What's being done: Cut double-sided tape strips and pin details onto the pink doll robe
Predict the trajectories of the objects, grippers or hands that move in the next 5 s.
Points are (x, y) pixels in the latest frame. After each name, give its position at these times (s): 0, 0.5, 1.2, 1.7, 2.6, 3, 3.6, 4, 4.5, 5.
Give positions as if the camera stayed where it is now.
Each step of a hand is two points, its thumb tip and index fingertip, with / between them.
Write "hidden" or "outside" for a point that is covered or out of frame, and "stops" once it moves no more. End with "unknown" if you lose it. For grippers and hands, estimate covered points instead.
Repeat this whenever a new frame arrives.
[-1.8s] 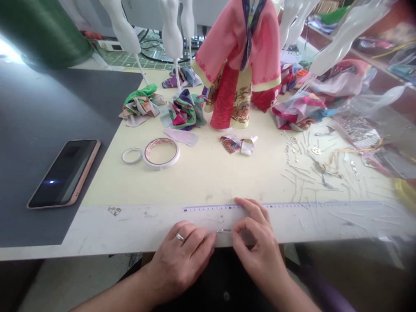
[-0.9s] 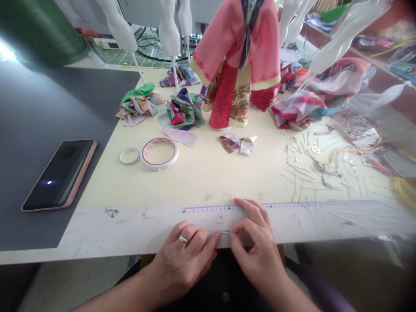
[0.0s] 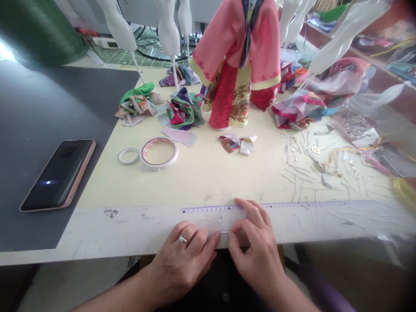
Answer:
right hand: (237, 230)/(237, 238) (238, 228)/(236, 235) (238, 229)/(236, 236) (238, 228)/(235, 235) (238, 228)/(236, 235) (238, 228)/(237, 237) (237, 228)/(237, 238) (236, 228)/(236, 237) (236, 230)/(240, 237) (241, 229)/(244, 229)

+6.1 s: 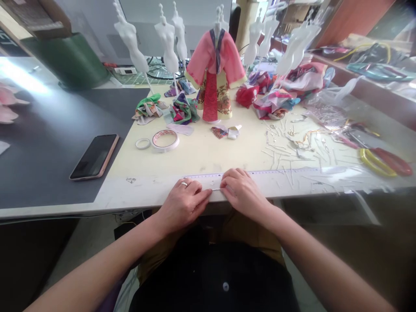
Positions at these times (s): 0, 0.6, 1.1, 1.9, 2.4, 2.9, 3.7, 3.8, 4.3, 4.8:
thin white tape strip: (216, 190) (212, 156) (211, 130) (209, 135) stops
left hand: (206, 198)/(211, 191) (207, 150)/(210, 160) (209, 130)/(209, 138) (207, 132)/(209, 139) (207, 131)/(211, 135) (209, 135)/(208, 142) (209, 135)/(208, 140) (208, 135)/(208, 140) (205, 133)/(210, 135) (207, 133)/(206, 138)
right hand: (223, 186)/(221, 190) (222, 155)/(217, 158) (217, 128)/(212, 129) (213, 135)/(213, 139) (214, 134)/(214, 138) (214, 138)/(211, 141) (214, 137)/(214, 140) stops

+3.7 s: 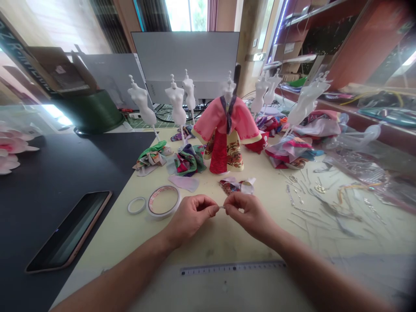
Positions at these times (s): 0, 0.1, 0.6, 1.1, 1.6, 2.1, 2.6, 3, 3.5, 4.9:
thin white tape strip: (221, 207) (221, 206) (221, 204) (221, 205) (220, 204) (220, 205) (219, 205) (220, 205) (221, 205) (206, 197)
left hand: (221, 207)/(219, 211) (220, 206)/(219, 211) (215, 203)/(221, 204) (218, 205)/(217, 212) (219, 204)/(217, 211) (221, 207)/(219, 212) (220, 206)/(220, 211) (221, 205)/(221, 212) (222, 203)/(222, 211) (202, 196)/(202, 201)
right hand: (227, 207)/(227, 213) (228, 207)/(228, 212) (230, 204)/(230, 208) (228, 204)/(228, 208) (228, 203)/(227, 206) (226, 207)/(223, 213) (226, 206)/(223, 212) (226, 208)/(225, 211) (225, 205)/(225, 208) (239, 189)/(240, 193)

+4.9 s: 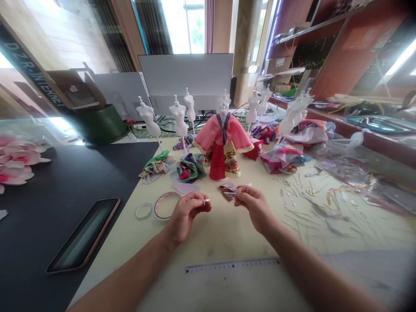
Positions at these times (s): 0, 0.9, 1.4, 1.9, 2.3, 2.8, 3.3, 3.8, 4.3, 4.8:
thin white tape strip: (206, 201) (207, 205) (209, 207) (207, 204) (213, 199) (214, 194) (215, 199) (216, 200) (221, 205) (220, 200)
left hand: (203, 201)/(203, 205) (205, 205)/(205, 207) (206, 207)/(207, 209) (204, 203)/(205, 206) (210, 199)/(211, 203) (210, 194)/(207, 199) (207, 200)/(204, 205) (208, 200)/(207, 205) (219, 214)/(214, 201) (214, 206)/(215, 205)
right hand: (235, 194)/(236, 197) (261, 311)/outside outside unknown

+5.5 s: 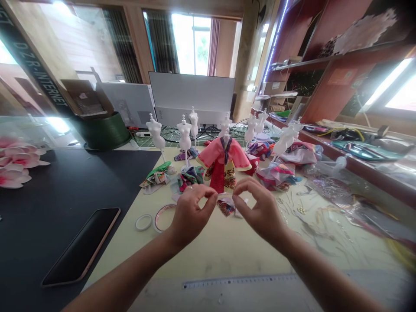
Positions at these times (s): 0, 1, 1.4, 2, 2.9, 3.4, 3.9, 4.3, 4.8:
thin white tape strip: (225, 194) (225, 138) stops
left hand: (215, 194)/(216, 198) (220, 137)/(220, 140) (219, 136)/(220, 139) (221, 135)/(222, 139) (220, 136)/(222, 139) (222, 136)/(223, 139) (224, 135)/(225, 135) (224, 135)/(226, 138) (228, 139)/(228, 137)
right hand: (237, 196)/(237, 199) (234, 139)/(232, 141) (235, 139)/(232, 140) (234, 138)/(231, 139) (236, 140)/(233, 140) (235, 140)/(233, 140) (234, 138)/(231, 138) stops

